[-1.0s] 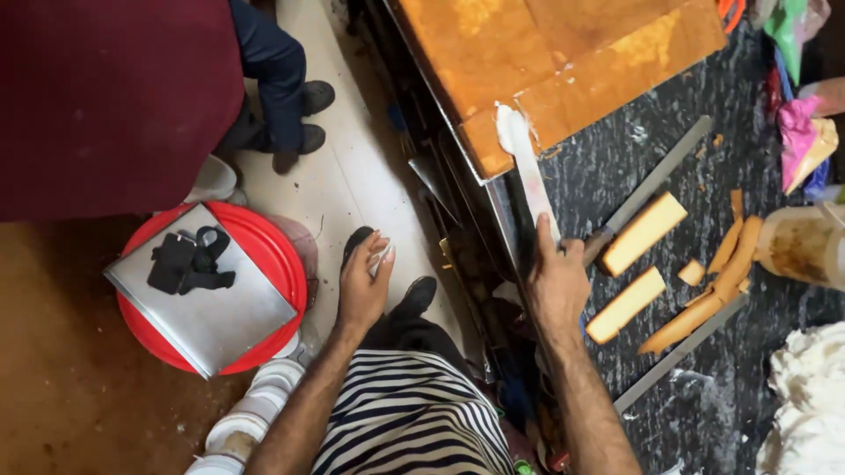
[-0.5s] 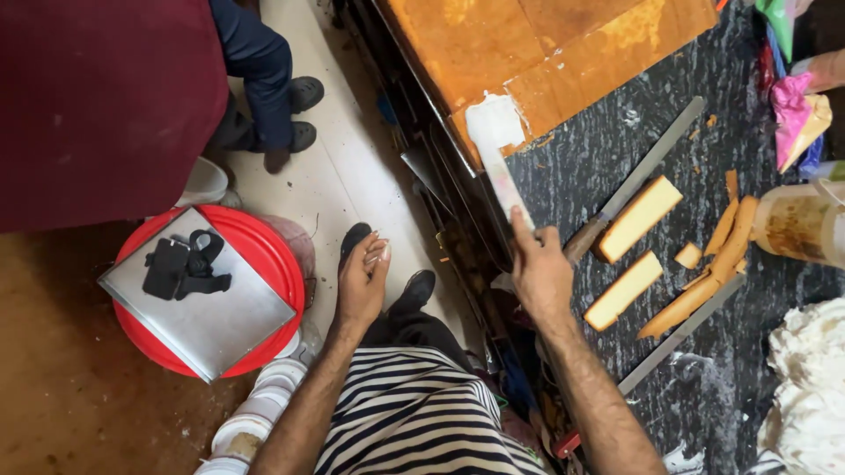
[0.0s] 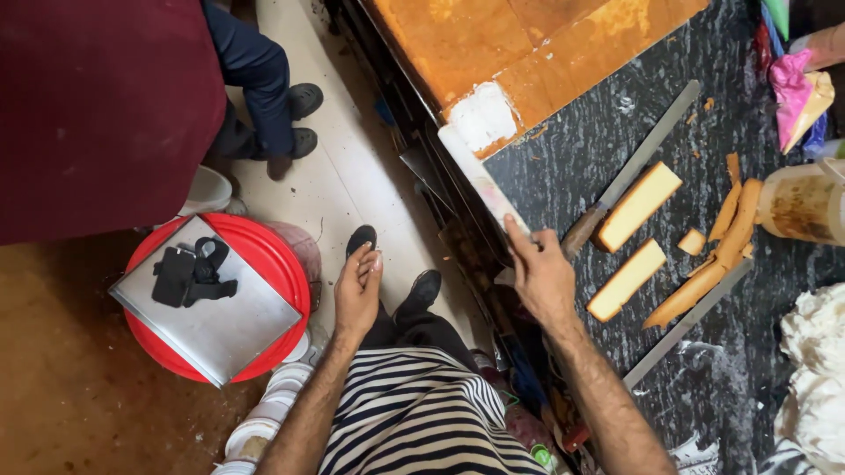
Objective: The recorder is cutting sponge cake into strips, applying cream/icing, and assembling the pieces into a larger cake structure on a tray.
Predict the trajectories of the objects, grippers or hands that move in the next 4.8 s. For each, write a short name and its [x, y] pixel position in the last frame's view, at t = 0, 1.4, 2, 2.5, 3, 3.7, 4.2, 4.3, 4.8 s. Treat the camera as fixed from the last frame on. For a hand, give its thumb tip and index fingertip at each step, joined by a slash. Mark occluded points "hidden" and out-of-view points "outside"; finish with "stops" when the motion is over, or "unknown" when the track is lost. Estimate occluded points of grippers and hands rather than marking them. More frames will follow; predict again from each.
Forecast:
blue-handled icing spatula: [499, 205] [647, 295] [701, 409] [701, 409] [701, 409] hidden hidden hidden hidden
sponge cake strip: [626, 280] [626, 280] [651, 288] [663, 295] [542, 235] [489, 145] stops
left hand: [377, 263]/[370, 246] [397, 256]/[394, 238] [573, 286]/[582, 264] [631, 302]/[644, 258] [563, 189]/[583, 195] [491, 86]/[489, 59] [494, 83]/[497, 51] [494, 84]/[497, 53] [469, 163]/[501, 89]
right hand: [517, 249]/[509, 217] [606, 335]/[629, 318] [679, 270]/[709, 250] [688, 288]/[704, 279] [572, 232]/[589, 194] [519, 131]/[521, 132] [518, 134]/[519, 138] [519, 134]/[521, 138] [529, 133]/[534, 138]

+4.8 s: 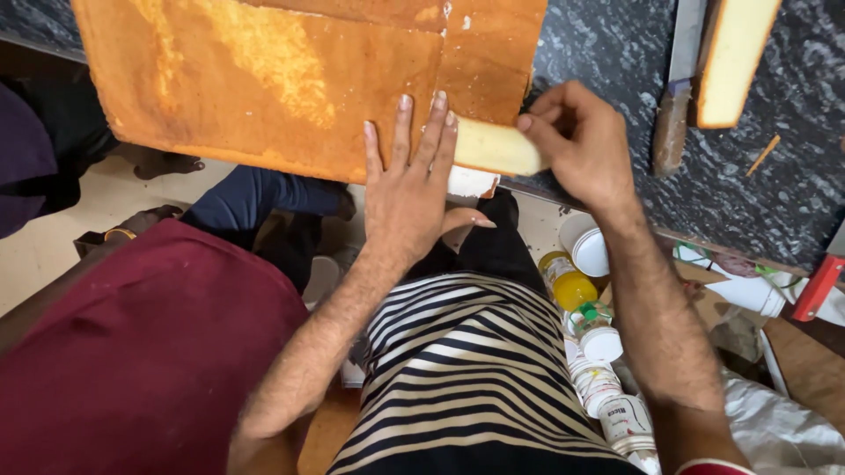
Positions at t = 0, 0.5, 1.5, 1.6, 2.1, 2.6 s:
sponge cake strip: [486, 146] [469, 144] [437, 127] stops
long wooden-handled knife: [687, 40] [645, 26] [464, 152] [463, 159] [459, 153] [466, 161]
left hand: [488, 226]/[451, 116] [491, 243]/[469, 118] [423, 253]/[453, 119] [422, 250]/[455, 120] [417, 251]/[454, 119] [413, 243]/[455, 117]
right hand: [524, 124]/[534, 118] [618, 158]/[650, 132] [431, 261]/[457, 254] [428, 263]/[454, 256] [427, 258]/[456, 249] [439, 265]/[472, 254]

